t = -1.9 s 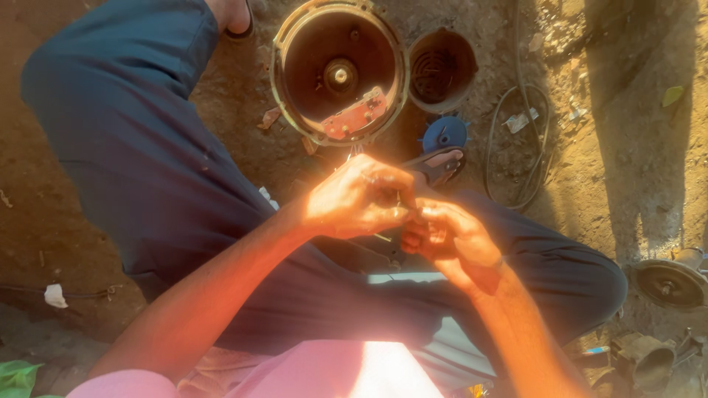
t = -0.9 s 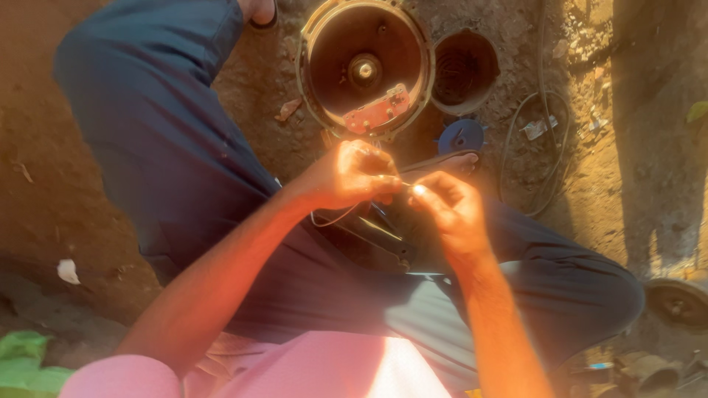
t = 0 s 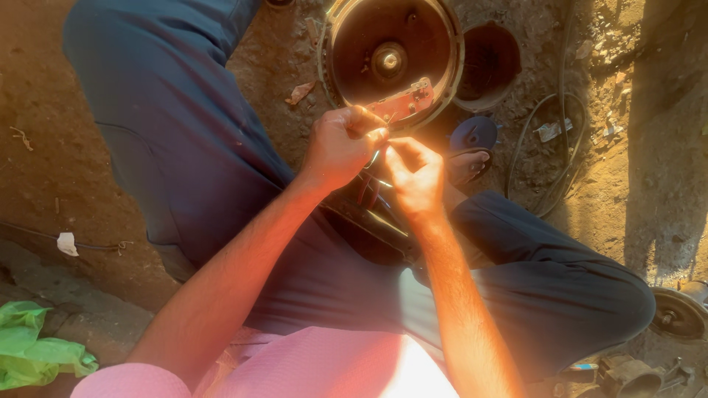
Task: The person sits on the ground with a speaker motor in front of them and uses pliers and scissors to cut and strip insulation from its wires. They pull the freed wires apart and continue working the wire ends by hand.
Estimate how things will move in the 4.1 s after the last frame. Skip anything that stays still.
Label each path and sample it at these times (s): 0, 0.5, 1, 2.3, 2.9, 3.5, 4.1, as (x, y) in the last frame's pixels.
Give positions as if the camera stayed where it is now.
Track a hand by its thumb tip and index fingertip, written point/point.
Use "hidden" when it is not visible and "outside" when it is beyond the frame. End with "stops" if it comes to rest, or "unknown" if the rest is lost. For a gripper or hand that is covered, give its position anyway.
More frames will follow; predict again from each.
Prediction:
reddish terminal board with metal studs: (399, 104) (402, 103) (403, 102) (400, 103) (399, 105) (410, 103) (423, 104)
thin insulated lead wire: (383, 147) (398, 134) (397, 133) (415, 152) (418, 154) (421, 155) (431, 158)
left hand: (378, 136)/(381, 131) (372, 119)/(388, 113) (368, 123)/(384, 110) (390, 124)/(391, 117) (390, 133)/(393, 118) (392, 142)/(405, 121) (395, 145)/(413, 124)
right hand: (385, 149)/(382, 145) (406, 138)/(404, 137) (399, 139)/(398, 138) (404, 126)/(394, 125) (399, 133)/(396, 125) (407, 133)/(405, 128) (408, 132)/(401, 132)

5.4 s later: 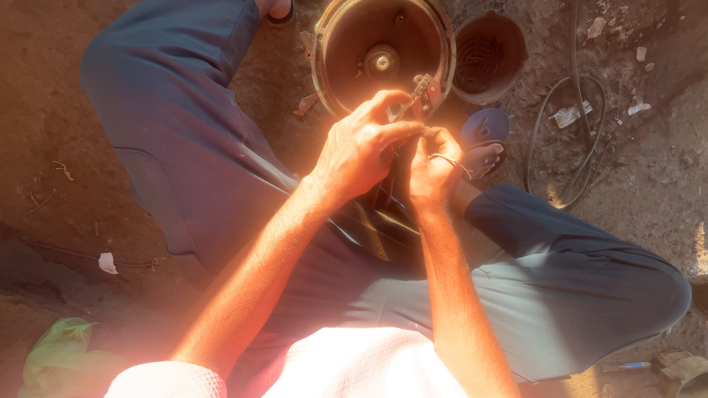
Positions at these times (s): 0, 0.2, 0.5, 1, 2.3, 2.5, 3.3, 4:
reddish terminal board with metal studs: (418, 103) (418, 101) (417, 101) (416, 101) (417, 101) (422, 101) (420, 101) (434, 107)
thin insulated lead wire: (435, 155) (435, 153) (439, 154) (439, 154) (441, 154) (443, 154) (442, 154) (457, 154)
left hand: (397, 144)/(418, 127) (401, 140)/(412, 126) (395, 139)/(417, 124) (404, 137)/(411, 124) (410, 135)/(408, 124) (405, 137)/(420, 125) (405, 138)/(417, 128) (389, 103)/(394, 97)
right hand: (415, 131)/(414, 136) (415, 131)/(415, 133) (415, 132)/(413, 135) (415, 132)/(413, 133) (420, 134)/(414, 135) (424, 134)/(417, 133) (420, 132)/(414, 134) (435, 131)/(433, 132)

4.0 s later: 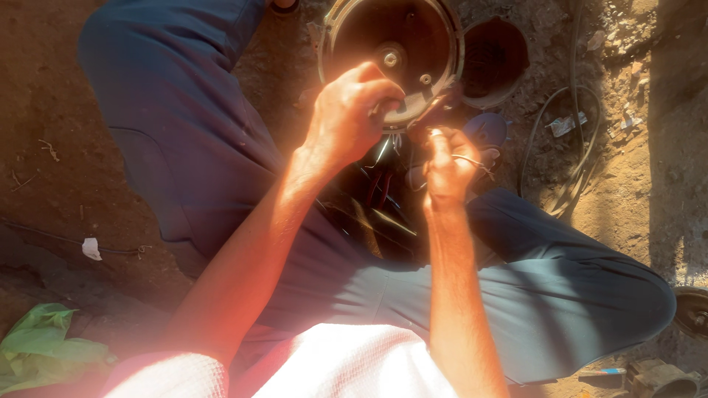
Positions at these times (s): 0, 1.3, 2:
left hand: (391, 101)/(397, 96) (413, 131)/(417, 126) (404, 137)/(408, 135)
right hand: (435, 132)/(432, 133) (430, 131)/(433, 129) (417, 141)/(424, 132)

